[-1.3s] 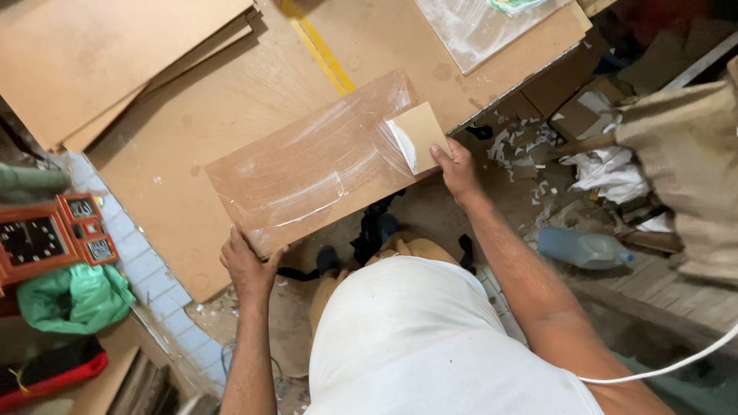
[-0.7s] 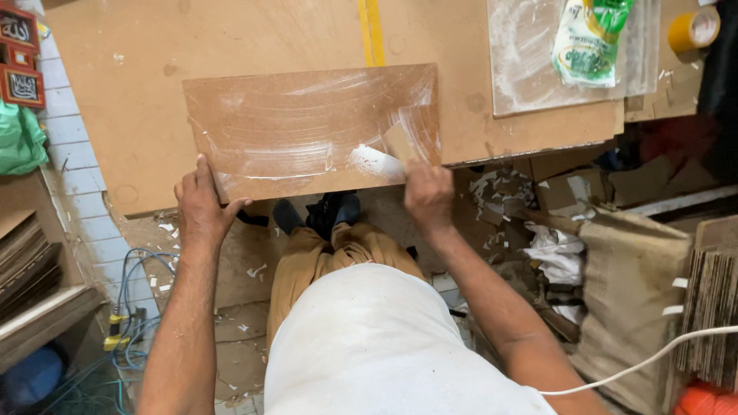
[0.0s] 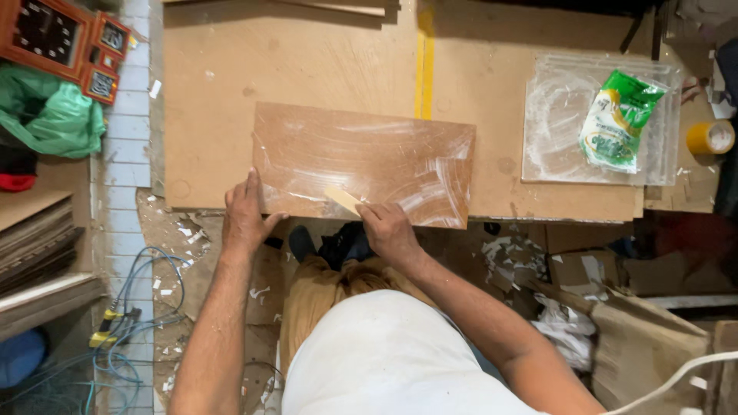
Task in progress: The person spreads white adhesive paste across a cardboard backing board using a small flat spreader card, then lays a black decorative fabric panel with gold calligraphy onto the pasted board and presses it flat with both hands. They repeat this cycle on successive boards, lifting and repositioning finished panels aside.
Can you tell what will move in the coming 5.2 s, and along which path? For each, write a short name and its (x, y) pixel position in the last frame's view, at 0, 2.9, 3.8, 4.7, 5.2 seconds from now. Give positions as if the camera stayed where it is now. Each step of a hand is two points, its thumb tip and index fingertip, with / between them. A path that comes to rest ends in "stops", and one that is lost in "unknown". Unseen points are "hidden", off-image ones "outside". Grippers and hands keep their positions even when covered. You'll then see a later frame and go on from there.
small cardboard spreader card: (344, 201) (517, 182) stops
brown rectangular backing board: (363, 165) (363, 138) stops
left hand: (285, 218)/(250, 169) (477, 160)/(467, 152) outside (710, 180)/(718, 216) (722, 213)/(730, 237)
right hand: (363, 230)/(355, 221) outside outside outside outside

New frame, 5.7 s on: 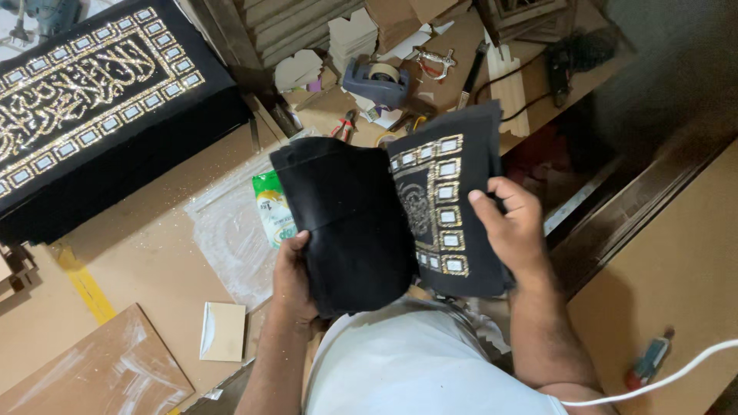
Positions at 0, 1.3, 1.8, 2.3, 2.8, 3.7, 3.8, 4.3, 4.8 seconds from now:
stack of black fabric panels: (392, 219) (404, 148) (403, 151) (409, 111) (379, 157) stops
black fabric panel with gold calligraphy: hidden hidden (386, 148) (445, 147) (501, 175) outside outside outside outside
left hand: (305, 235)/(327, 226) (326, 151)/(339, 155) (322, 148)/(335, 153) (350, 141)/(323, 134) (455, 181)/(413, 104) outside outside outside outside
right hand: (472, 195)/(473, 200) (375, 194)/(373, 181) (434, 153)/(435, 158) (558, 140)/(555, 137) (582, 158)/(566, 152) outside outside outside outside

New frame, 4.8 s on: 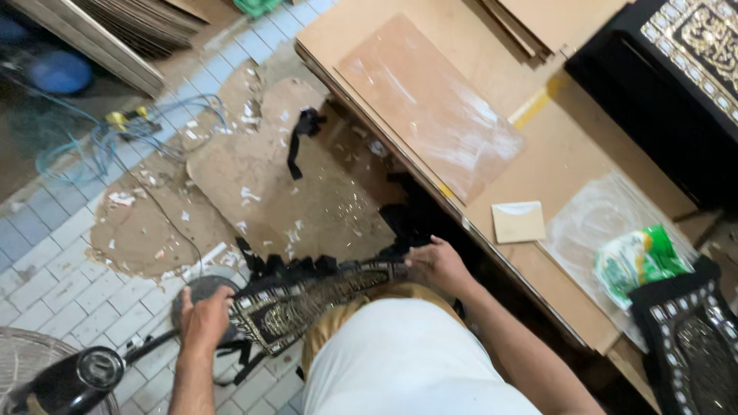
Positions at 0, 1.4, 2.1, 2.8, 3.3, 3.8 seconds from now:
black fabric panel with gold calligraphy: (317, 300) (427, 128) (427, 113) (429, 114) (427, 117) (423, 123)
left hand: (233, 297)/(234, 291) (402, 30)/(402, 28) (396, 16)/(398, 11) (394, 9)/(393, 9) (393, 8)/(391, 15) (369, 35)/(368, 36)
right hand: (407, 265)/(408, 258) (530, 166)/(532, 169) (531, 162)/(537, 162) (534, 159)/(537, 161) (531, 159)/(531, 160) (497, 185)/(496, 190)

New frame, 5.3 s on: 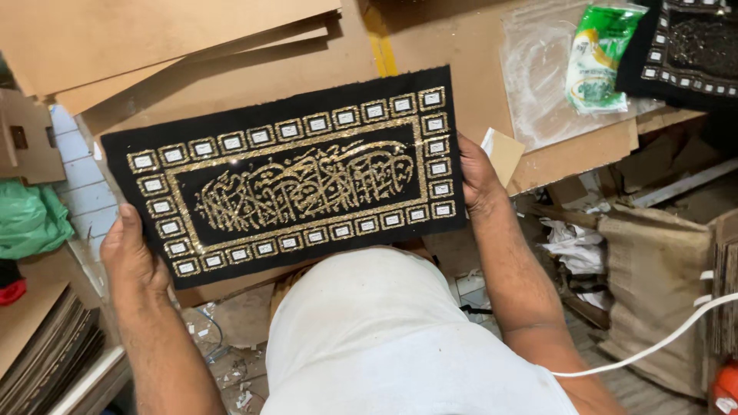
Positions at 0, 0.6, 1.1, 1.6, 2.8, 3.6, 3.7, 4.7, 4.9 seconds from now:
black fabric panel with gold calligraphy: (297, 182) (301, 177) (292, 176) (292, 176) (297, 174) (297, 186) (296, 195) (333, 188) (379, 137)
left hand: (133, 207)/(144, 205) (137, 204)/(156, 194) (290, 189)/(267, 163) (326, 195)/(306, 158) (230, 186)/(184, 155) (293, 228)/(252, 203) (297, 241)/(254, 220) (324, 254)/(318, 249) (381, 213)/(362, 191)
right hand: (446, 128)/(426, 129) (442, 120)/(425, 122) (349, 169)/(347, 150) (343, 197)/(347, 140) (379, 131)/(403, 77) (359, 210)/(359, 157) (361, 224)/(357, 166) (422, 250)/(411, 244) (430, 164)/(416, 162)

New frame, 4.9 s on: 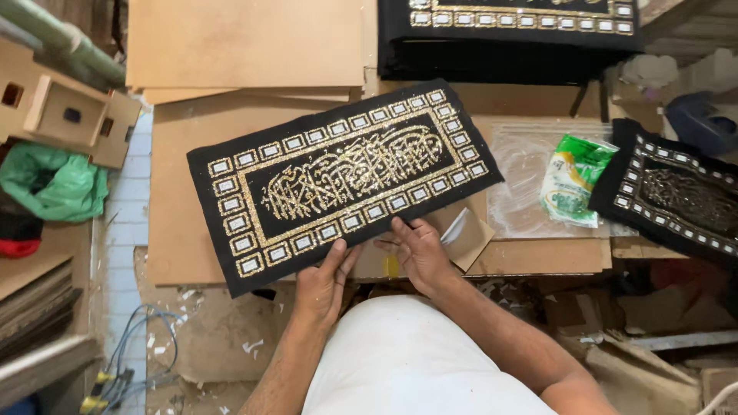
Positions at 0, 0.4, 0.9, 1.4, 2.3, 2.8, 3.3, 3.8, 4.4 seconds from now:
small cardboard spreader card: (468, 237) (468, 237) (468, 237) (468, 237) (482, 249) (579, 221) (560, 203) (512, 233) (387, 267)
black fabric panel with gold calligraphy: (348, 180) (446, 48) outside outside outside outside outside hidden hidden
brown rectangular backing board: (246, 41) (246, 41) (246, 41) (243, 29) (296, 78) (342, 219) (348, 223) (348, 220) (345, 238)
left hand: (341, 247)/(334, 228) (303, 245)/(304, 226) (233, 191)/(227, 189) (278, 105)/(258, 60) (231, 117)/(235, 107) (345, 279)/(340, 250) (351, 284)/(336, 245) (355, 281)/(341, 244) (264, 242)/(263, 217)
right hand: (396, 222)/(386, 218) (481, 127)/(482, 124) (549, 11)/(548, 24) (556, 43)/(537, 61) (474, 253)/(480, 256) (569, 240)/(575, 234) (558, 225)/(555, 211) (510, 242)/(508, 238) (395, 280)/(392, 271)

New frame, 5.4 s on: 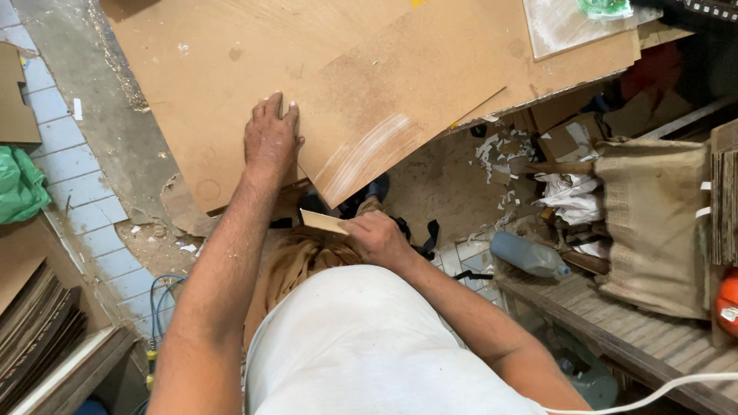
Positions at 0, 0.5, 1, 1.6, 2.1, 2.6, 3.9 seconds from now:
small cardboard spreader card: (325, 222) (419, 174) (436, 154) (436, 155) (413, 119) (454, 162) (495, 109)
brown rectangular backing board: (386, 98) (365, 95) (330, 72) (329, 68) (325, 65) (343, 90) (368, 113)
left hand: (303, 142)/(295, 101) (319, 171)/(300, 162) (314, 153)/(301, 110) (314, 154)/(296, 105) (309, 146)/(298, 104) (331, 166)/(327, 138) (280, 151)/(263, 107)
right hand: (352, 236)/(344, 225) (424, 189)/(417, 183) (429, 180)/(434, 164) (426, 175)/(423, 172) (398, 133)/(404, 135) (451, 175)/(443, 171) (485, 142)/(486, 133)

